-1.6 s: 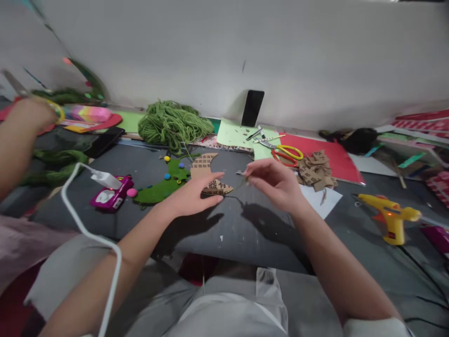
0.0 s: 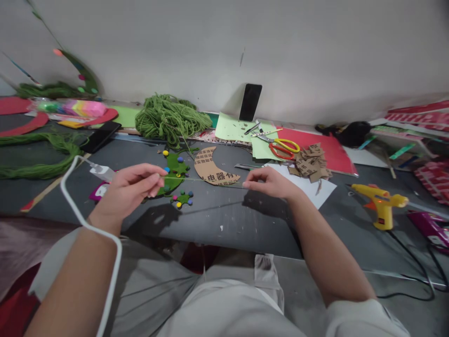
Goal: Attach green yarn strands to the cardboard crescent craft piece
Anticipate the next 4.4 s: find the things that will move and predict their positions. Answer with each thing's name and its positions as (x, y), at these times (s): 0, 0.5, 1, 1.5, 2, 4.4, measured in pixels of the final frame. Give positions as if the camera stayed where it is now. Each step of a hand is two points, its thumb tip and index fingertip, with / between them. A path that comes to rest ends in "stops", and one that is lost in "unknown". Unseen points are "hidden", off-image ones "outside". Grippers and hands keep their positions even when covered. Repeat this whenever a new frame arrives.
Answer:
yellow hot glue gun: (380, 203) (380, 203) (380, 203) (380, 203) (380, 203) (392, 200)
green yarn strand: (205, 182) (153, 184) (160, 205) (211, 193) (214, 188) (222, 192)
left hand: (160, 179)/(162, 175) (97, 161)/(76, 149) (118, 159)/(119, 160) (208, 196)/(216, 174) (206, 193)/(210, 193) (221, 193)/(220, 197)
right hand: (244, 185)/(249, 189) (220, 230)/(213, 233) (208, 212)/(200, 204) (210, 198)/(208, 193) (223, 180)/(221, 180) (377, 197)/(386, 196)

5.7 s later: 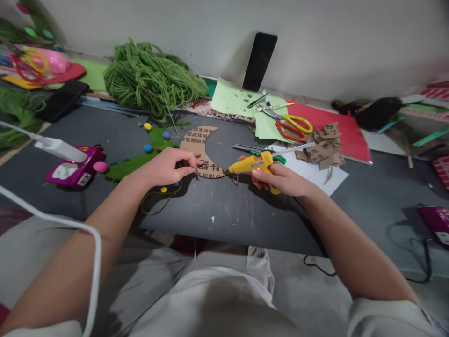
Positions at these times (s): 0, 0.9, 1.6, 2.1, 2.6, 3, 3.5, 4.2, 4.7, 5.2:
yellow hot glue gun: (257, 167) (250, 170) (249, 171) (249, 171) (258, 164) (252, 175) (246, 186) (242, 188) (240, 188) (249, 181)
green yarn strand: (196, 172) (195, 171) (196, 171) (196, 170) (196, 169) (221, 166) (229, 173) (206, 178) (208, 151) (195, 166)
left hand: (197, 172)/(193, 173) (198, 172)/(194, 173) (199, 172)/(194, 173) (197, 171)/(194, 172) (198, 171)/(194, 173) (215, 169)/(221, 164) (223, 175)/(229, 176) (219, 159)/(218, 165) (226, 127)/(223, 127) (201, 140)/(200, 145)
right hand: (252, 173)/(257, 187) (246, 178)/(257, 192) (246, 179)/(252, 190) (245, 178)/(251, 190) (253, 172)/(244, 176) (247, 186)/(246, 185) (242, 195)/(238, 186) (244, 196)/(240, 188) (243, 199)/(240, 192) (246, 190)/(247, 189)

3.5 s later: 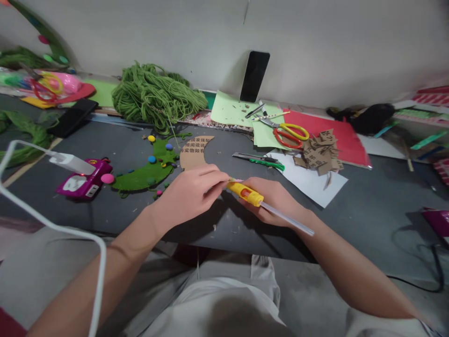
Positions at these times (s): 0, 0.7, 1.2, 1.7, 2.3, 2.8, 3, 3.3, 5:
yellow hot glue gun: (246, 194) (243, 196) (241, 196) (249, 189) (274, 162) (255, 175) (251, 178) (248, 183) hidden
green yarn strand: (229, 182) (208, 187) (210, 160) (197, 175) (177, 195) (185, 196) (190, 191) (189, 199) (187, 208)
left hand: (224, 184)/(230, 184) (220, 169)/(219, 175) (226, 137)/(224, 137) (202, 150)/(202, 155) (161, 189)/(164, 191) (179, 189)/(187, 187) (185, 192)/(197, 189) (183, 200)/(195, 196) (181, 210)/(194, 206)
right hand: (243, 202)/(239, 193) (245, 204)/(242, 196) (245, 207)/(241, 200) (247, 197)/(248, 196) (266, 174)/(263, 174) (248, 185)/(251, 192) (240, 195)/(248, 195) (241, 193)/(243, 196) unknown

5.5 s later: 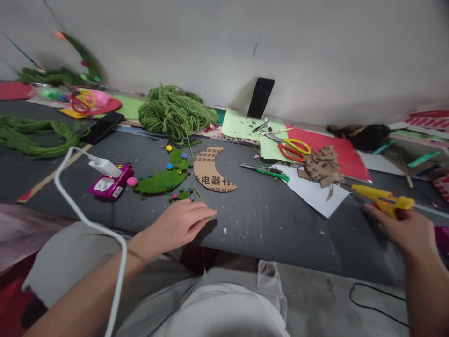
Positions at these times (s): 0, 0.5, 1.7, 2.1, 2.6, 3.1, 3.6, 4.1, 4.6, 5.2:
green yarn strand: (212, 218) (220, 222) (221, 185) (224, 180) (220, 163) (212, 157) (224, 183) (222, 183) stops
left hand: (205, 218)/(214, 216) (214, 219)/(223, 221) (220, 184)/(219, 188) (216, 184)/(211, 192) (189, 165)/(185, 173) (172, 156)/(174, 150) (222, 191)/(227, 177) (226, 190)/(226, 175) (210, 178)/(203, 189) (215, 186)/(205, 197)
right hand: (365, 208)/(376, 210) (340, 219)/(343, 213) (224, 187)/(221, 189) (234, 172)/(238, 179) (249, 161)/(251, 169) (247, 162)/(250, 169) (226, 179)/(227, 184) (225, 181)/(228, 186) (228, 181)/(231, 184) (225, 184)/(221, 187)

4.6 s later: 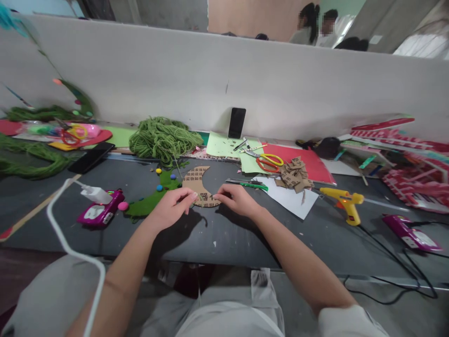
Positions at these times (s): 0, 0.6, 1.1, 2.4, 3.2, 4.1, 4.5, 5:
green yarn strand: (206, 198) (207, 200) (212, 200) (184, 168) (220, 227) (218, 216) (217, 217) (219, 222)
left hand: (197, 195)/(192, 206) (203, 202)/(195, 213) (204, 208)/(197, 221) (92, 173)/(103, 177) (234, 246)/(237, 255) (168, 166)/(169, 160) (144, 170)/(143, 168) (143, 176)/(108, 160)
right hand: (214, 196)/(218, 199) (212, 199)/(209, 202) (221, 192)/(219, 194) (267, 167)/(263, 165) (206, 207)/(208, 212) (215, 189)/(218, 198) stops

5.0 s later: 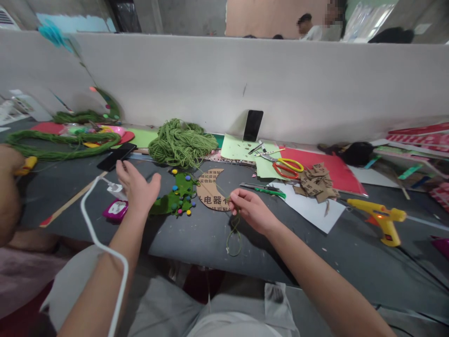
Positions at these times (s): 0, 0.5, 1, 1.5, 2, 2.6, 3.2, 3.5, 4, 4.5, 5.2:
green yarn strand: (234, 227) (233, 230) (221, 238) (227, 226) (200, 206) (200, 196) (181, 204) (189, 209) (193, 191) (194, 182) (187, 177)
left hand: (161, 176)/(131, 159) (190, 165)/(190, 167) (183, 145)/(184, 146) (192, 165)/(191, 166) (188, 180)/(185, 169) (193, 165)/(196, 172) (182, 148)/(186, 148) (186, 143)/(189, 146) (194, 161)/(190, 162) (194, 156)/(195, 160) (190, 151)/(187, 157)
right hand: (231, 194)/(233, 203) (228, 202)/(231, 209) (296, 321)/(273, 315) (230, 212)/(228, 216) unknown

